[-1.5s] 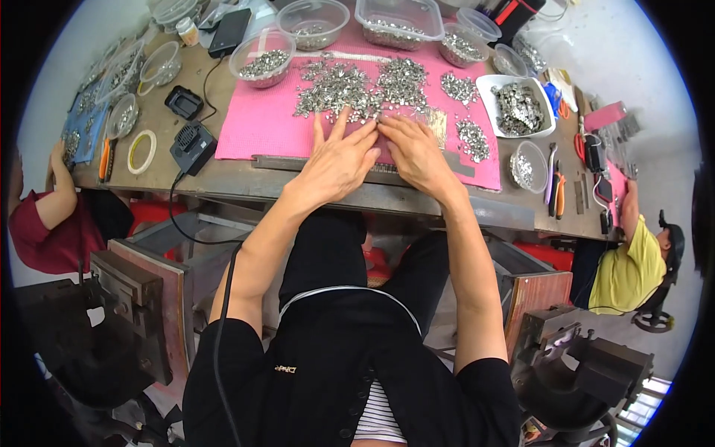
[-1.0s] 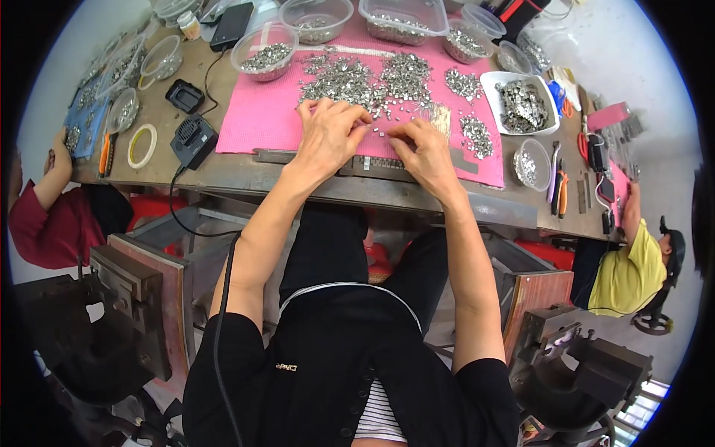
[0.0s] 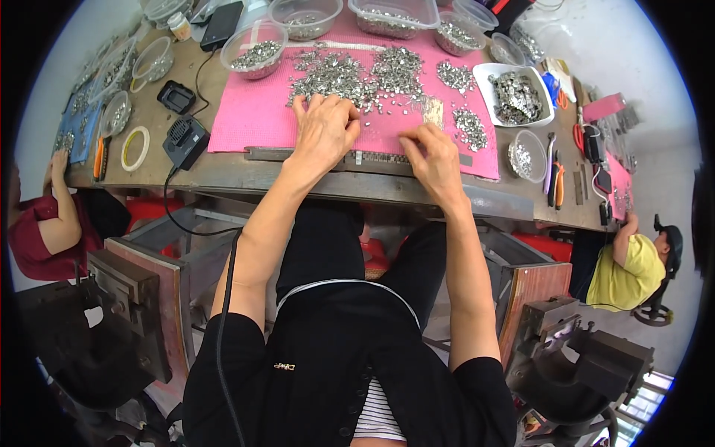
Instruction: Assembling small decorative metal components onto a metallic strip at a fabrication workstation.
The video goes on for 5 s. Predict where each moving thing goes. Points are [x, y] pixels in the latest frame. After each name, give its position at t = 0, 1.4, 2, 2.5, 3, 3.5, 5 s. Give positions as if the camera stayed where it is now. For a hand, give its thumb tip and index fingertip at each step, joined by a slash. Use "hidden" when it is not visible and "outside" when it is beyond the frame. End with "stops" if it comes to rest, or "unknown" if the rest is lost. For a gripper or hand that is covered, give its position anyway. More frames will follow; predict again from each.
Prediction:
long grey metal strip: [285, 155] [285, 155] [285, 155] [285, 155] [285, 155] [285, 155] [386, 162]
left hand: [355, 121]/[351, 116] [386, 151]/[389, 144] [355, 110]/[352, 104] [354, 111]/[351, 107] [357, 111]/[356, 107] [362, 118]/[358, 114] [400, 182]/[406, 158]
right hand: [400, 141]/[403, 136] [406, 114]/[410, 111] [413, 141]/[416, 134] [410, 162]/[411, 154] [419, 154]/[417, 149] [420, 156]/[419, 152] [440, 157]/[447, 147]

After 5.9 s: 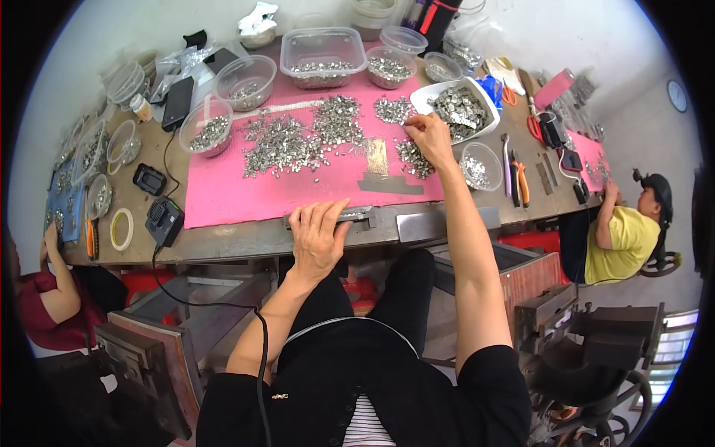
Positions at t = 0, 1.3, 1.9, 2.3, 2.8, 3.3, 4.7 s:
left hand: [346, 223]/[345, 198] [338, 207]/[332, 184] [339, 117]/[337, 112] [345, 168]/[346, 160] [335, 182]/[333, 176] [340, 177]/[338, 174] [347, 213]/[348, 207]
right hand: [408, 127]/[409, 122] [368, 219]/[367, 209] [354, 122]/[355, 115] [364, 168]/[367, 165] [367, 180]/[366, 173] [364, 208]/[366, 203] [375, 204]/[370, 198]

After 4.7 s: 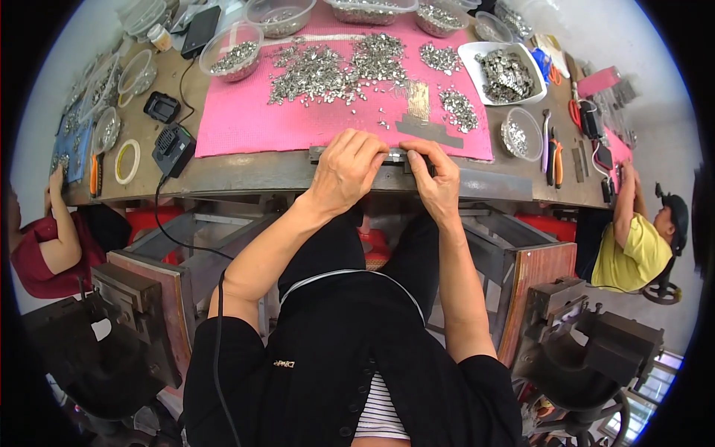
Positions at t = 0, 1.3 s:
left hand: [379, 156]/[381, 149] [363, 152]/[364, 131]
right hand: [411, 152]/[406, 144] [395, 131]/[398, 126]

